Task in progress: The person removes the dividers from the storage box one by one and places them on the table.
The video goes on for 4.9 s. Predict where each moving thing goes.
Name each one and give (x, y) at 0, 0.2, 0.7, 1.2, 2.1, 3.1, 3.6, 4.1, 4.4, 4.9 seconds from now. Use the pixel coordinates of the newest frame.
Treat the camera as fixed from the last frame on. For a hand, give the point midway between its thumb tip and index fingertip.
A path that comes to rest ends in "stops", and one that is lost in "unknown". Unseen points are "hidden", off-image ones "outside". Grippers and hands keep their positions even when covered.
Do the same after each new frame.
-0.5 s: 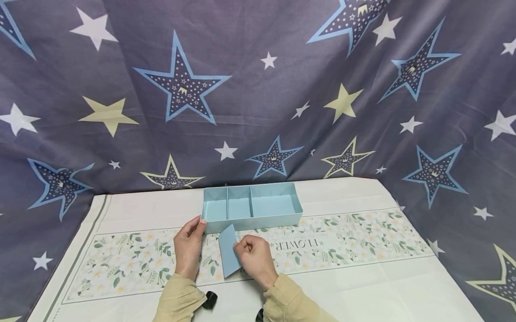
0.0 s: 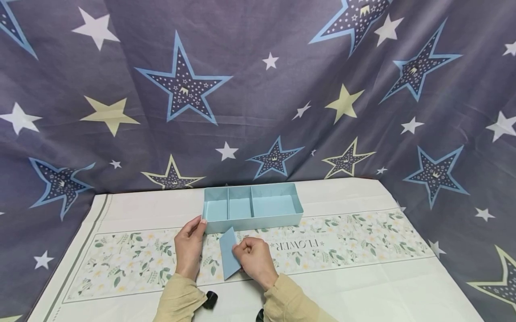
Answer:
right hand: (229, 249) (230, 251) (229, 255) (229, 259) (230, 260) (230, 260) (229, 259) (227, 256) (230, 250) (236, 239)

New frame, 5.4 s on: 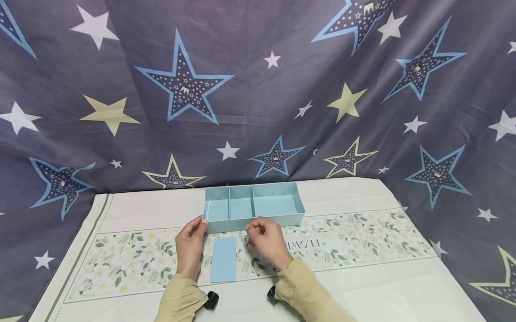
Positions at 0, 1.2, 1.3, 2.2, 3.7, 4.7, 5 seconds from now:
right hand: (241, 227) (247, 206) (247, 205) (249, 200) stops

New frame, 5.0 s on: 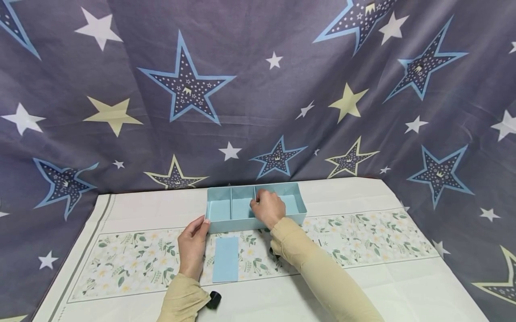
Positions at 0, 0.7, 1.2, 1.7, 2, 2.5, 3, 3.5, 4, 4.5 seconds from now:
right hand: (249, 200) (250, 200) (249, 199) (250, 198) (250, 196) (250, 194) (251, 191) (253, 189) (254, 188) (257, 192)

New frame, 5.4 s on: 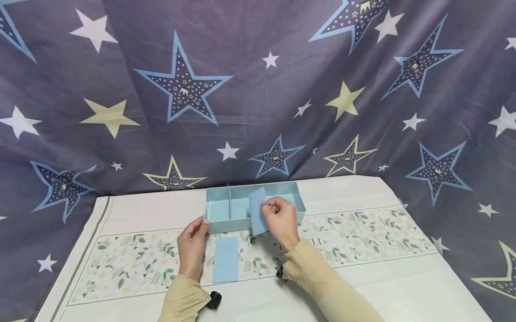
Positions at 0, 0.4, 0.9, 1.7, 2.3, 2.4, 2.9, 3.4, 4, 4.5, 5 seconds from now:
light blue divider: (258, 211) (259, 219) (260, 228) (257, 240) (256, 249) (256, 249) (255, 251) (256, 253) (258, 254) stops
right hand: (257, 205) (259, 213) (259, 221) (257, 234) (254, 241) (254, 242) (254, 244) (255, 245) (258, 245) stops

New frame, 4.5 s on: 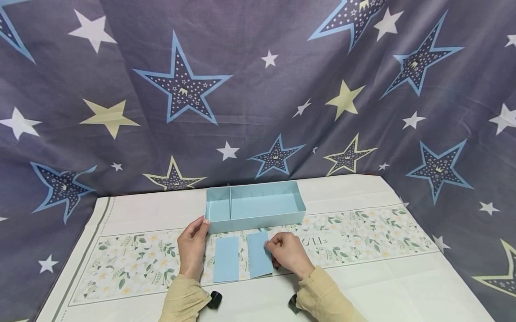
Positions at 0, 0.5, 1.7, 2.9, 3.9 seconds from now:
right hand: (261, 245) (262, 245) (264, 244) (265, 239) (250, 228)

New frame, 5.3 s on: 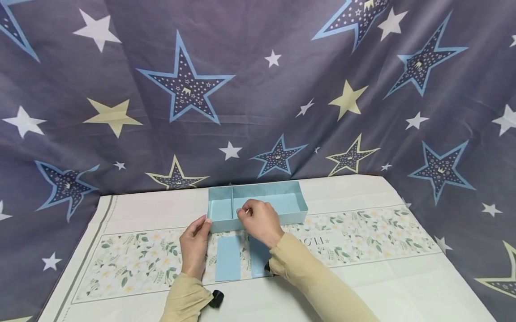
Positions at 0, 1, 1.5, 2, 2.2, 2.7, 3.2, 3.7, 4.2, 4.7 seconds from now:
right hand: (234, 211) (233, 202) (232, 200) (229, 198) stops

